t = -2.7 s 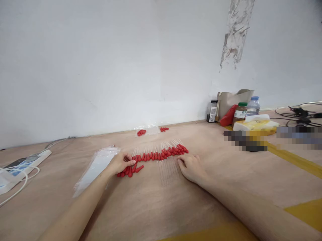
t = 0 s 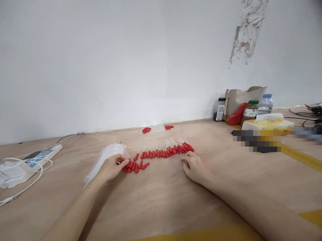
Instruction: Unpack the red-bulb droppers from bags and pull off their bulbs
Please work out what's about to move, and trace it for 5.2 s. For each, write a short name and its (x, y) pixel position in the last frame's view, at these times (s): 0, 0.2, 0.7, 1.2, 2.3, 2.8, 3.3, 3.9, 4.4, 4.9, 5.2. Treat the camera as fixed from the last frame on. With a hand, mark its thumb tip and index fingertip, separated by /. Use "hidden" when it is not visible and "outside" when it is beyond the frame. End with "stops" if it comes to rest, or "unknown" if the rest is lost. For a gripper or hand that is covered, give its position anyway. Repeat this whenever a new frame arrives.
red rubber bulb: (136, 157) (136, 157) (135, 157) (154, 159) (164, 176) (129, 152) (125, 160) (125, 156) hidden hidden hidden
clear glass dropper tube: (141, 149) (141, 149) (139, 149) (167, 154) (172, 176) (182, 154) (181, 164) hidden hidden hidden hidden
red rubber bulb: hidden hidden hidden hidden (142, 156) (142, 156) (142, 156) (142, 156) (142, 156) (141, 151) (141, 149)
left hand: (129, 160)/(127, 163) (130, 157)/(127, 160) (136, 153)/(132, 160) (154, 161)/(152, 163) (161, 177)/(162, 179) (129, 154)/(131, 150) (128, 162)/(124, 161) (127, 157)/(123, 159) (133, 154)/(130, 157) unknown
right hand: (187, 163)/(183, 167) (187, 163)/(182, 166) (187, 163)/(182, 160) (186, 155)/(182, 155) (177, 176)/(177, 177) (186, 156)/(181, 155) (183, 162)/(181, 163) (178, 167)/(179, 161) (183, 159)/(181, 159) (186, 160)/(183, 159) (186, 158)/(183, 158)

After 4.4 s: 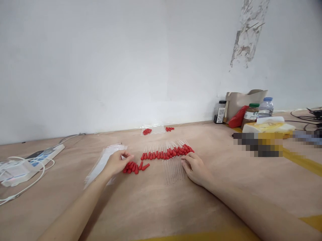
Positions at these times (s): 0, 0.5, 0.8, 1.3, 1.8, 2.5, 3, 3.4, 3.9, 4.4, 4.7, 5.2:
red rubber bulb: (142, 157) (142, 153) (142, 150) (162, 170) (163, 179) (123, 152) (127, 159) (123, 163) hidden hidden hidden hidden
clear glass dropper tube: (145, 149) (147, 147) (148, 146) (172, 169) (171, 178) (188, 157) (186, 164) hidden hidden hidden hidden hidden
red rubber bulb: hidden hidden hidden (146, 157) (146, 157) (146, 157) (146, 157) (146, 157) (146, 157) (147, 159) (148, 160) (161, 174)
clear glass dropper tube: hidden hidden hidden (148, 148) (148, 148) (148, 148) (148, 148) (148, 148) (148, 148) (154, 151) (158, 154) (169, 175)
right hand: (183, 161)/(181, 161) (186, 162)/(183, 161) (186, 160)/(183, 160) (177, 172)/(173, 165) (174, 178)/(175, 180) (192, 158)/(188, 159) (191, 163)/(184, 162) (188, 162)/(184, 161) (187, 158)/(184, 158) (189, 156)/(186, 157) (187, 153)/(185, 150) (172, 177)/(169, 174)

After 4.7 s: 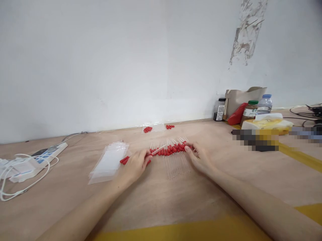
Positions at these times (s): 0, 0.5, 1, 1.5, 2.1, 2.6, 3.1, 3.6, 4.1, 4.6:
red rubber bulb: (149, 156) (162, 169) (163, 175) (134, 148) (124, 158) (124, 160) hidden hidden hidden hidden
clear glass dropper tube: (158, 150) (170, 169) (171, 174) (183, 150) (181, 164) hidden hidden hidden hidden hidden
left hand: (150, 156)/(150, 156) (163, 171)/(163, 167) (163, 174)/(161, 176) (132, 151)/(135, 148) (125, 157)/(123, 156) (125, 155)/(123, 158) (180, 188)/(180, 166) (182, 165)/(180, 154) (178, 150)/(177, 150) (155, 161)/(156, 158)
right hand: (187, 148)/(185, 146) (172, 172)/(169, 169) (174, 173)/(173, 175) (187, 151)/(183, 151) (180, 162)/(179, 159) (184, 156)/(183, 157) (189, 155)/(187, 155) (188, 155)/(186, 154) (188, 155)/(186, 154) (182, 181)/(179, 159)

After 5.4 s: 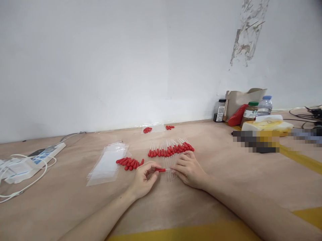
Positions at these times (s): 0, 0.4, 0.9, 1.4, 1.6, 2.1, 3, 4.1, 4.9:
red rubber bulb: (161, 170) (162, 176) (142, 157) (124, 156) (124, 160) hidden hidden hidden hidden
clear glass dropper tube: (171, 170) (169, 176) (183, 151) (180, 162) hidden hidden hidden hidden hidden
red rubber bulb: (149, 154) (149, 154) (149, 154) (149, 154) (149, 154) (151, 155) (157, 167) (162, 178) (122, 153)
clear glass dropper tube: hidden hidden hidden (152, 145) (152, 145) (152, 146) (171, 164) (170, 177) (183, 154)
left hand: (159, 172)/(162, 169) (162, 177)/(163, 178) (139, 160)/(142, 156) (124, 158)/(123, 155) (125, 157)/(123, 155) (159, 156)/(157, 154) (156, 167)/(154, 167) (160, 178)/(160, 181) (120, 154)/(122, 151)
right hand: (173, 171)/(170, 169) (173, 175)/(174, 177) (186, 153)/(183, 153) (181, 160)/(179, 160) (177, 166)/(177, 161) (178, 162)/(177, 158) (177, 168)/(173, 155) (175, 176)/(176, 178) (186, 155)/(182, 155)

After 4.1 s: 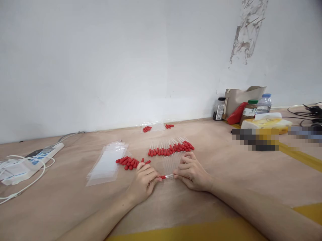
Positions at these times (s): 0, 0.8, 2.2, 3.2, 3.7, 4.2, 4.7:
red rubber bulb: (162, 177) (122, 152) hidden hidden hidden hidden hidden
clear glass dropper tube: (170, 176) (183, 153) hidden hidden hidden hidden hidden
red rubber bulb: (149, 153) (149, 153) (151, 154) (160, 174) (148, 170) (130, 152) (127, 154)
clear glass dropper tube: (151, 144) (151, 144) (152, 145) (168, 173) (179, 162) (176, 158) hidden
left hand: (161, 177)/(161, 181) (120, 154)/(122, 150) (152, 149)/(149, 152) (158, 175)/(160, 174) (149, 172)/(153, 172) (128, 155)/(129, 150) (127, 156)/(124, 155)
right hand: (176, 175)/(176, 177) (186, 154)/(182, 153) (188, 153)/(185, 154) (172, 172)/(172, 174) (182, 163)/(181, 166) (179, 158)/(176, 159) (170, 170)/(173, 162)

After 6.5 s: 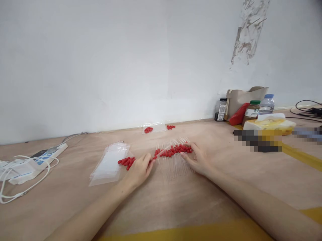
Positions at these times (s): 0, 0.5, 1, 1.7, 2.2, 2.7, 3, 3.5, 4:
red rubber bulb: (154, 158) (159, 173) (149, 172) (131, 152) (129, 160) hidden hidden hidden hidden
clear glass dropper tube: (163, 151) (167, 172) (177, 167) (172, 164) hidden hidden hidden hidden hidden
red-bulb glass dropper: hidden (157, 149) (157, 149) (157, 149) (157, 149) (154, 150) (149, 144) (163, 168) (165, 173)
left hand: (153, 160)/(152, 163) (158, 175)/(161, 170) (149, 174)/(153, 173) (130, 155)/(128, 151) (136, 157)/(135, 157) (159, 156)/(154, 156) (147, 150)/(144, 152) (155, 170)/(156, 168) (160, 173)/(162, 171)
right hand: (183, 153)/(183, 146) (170, 172)/(169, 171) (181, 166)/(182, 169) (170, 168)/(171, 166) (170, 167)/(172, 162) (191, 150)/(193, 155) (190, 150)/(190, 153) (173, 170)/(169, 162) (171, 173)/(170, 173)

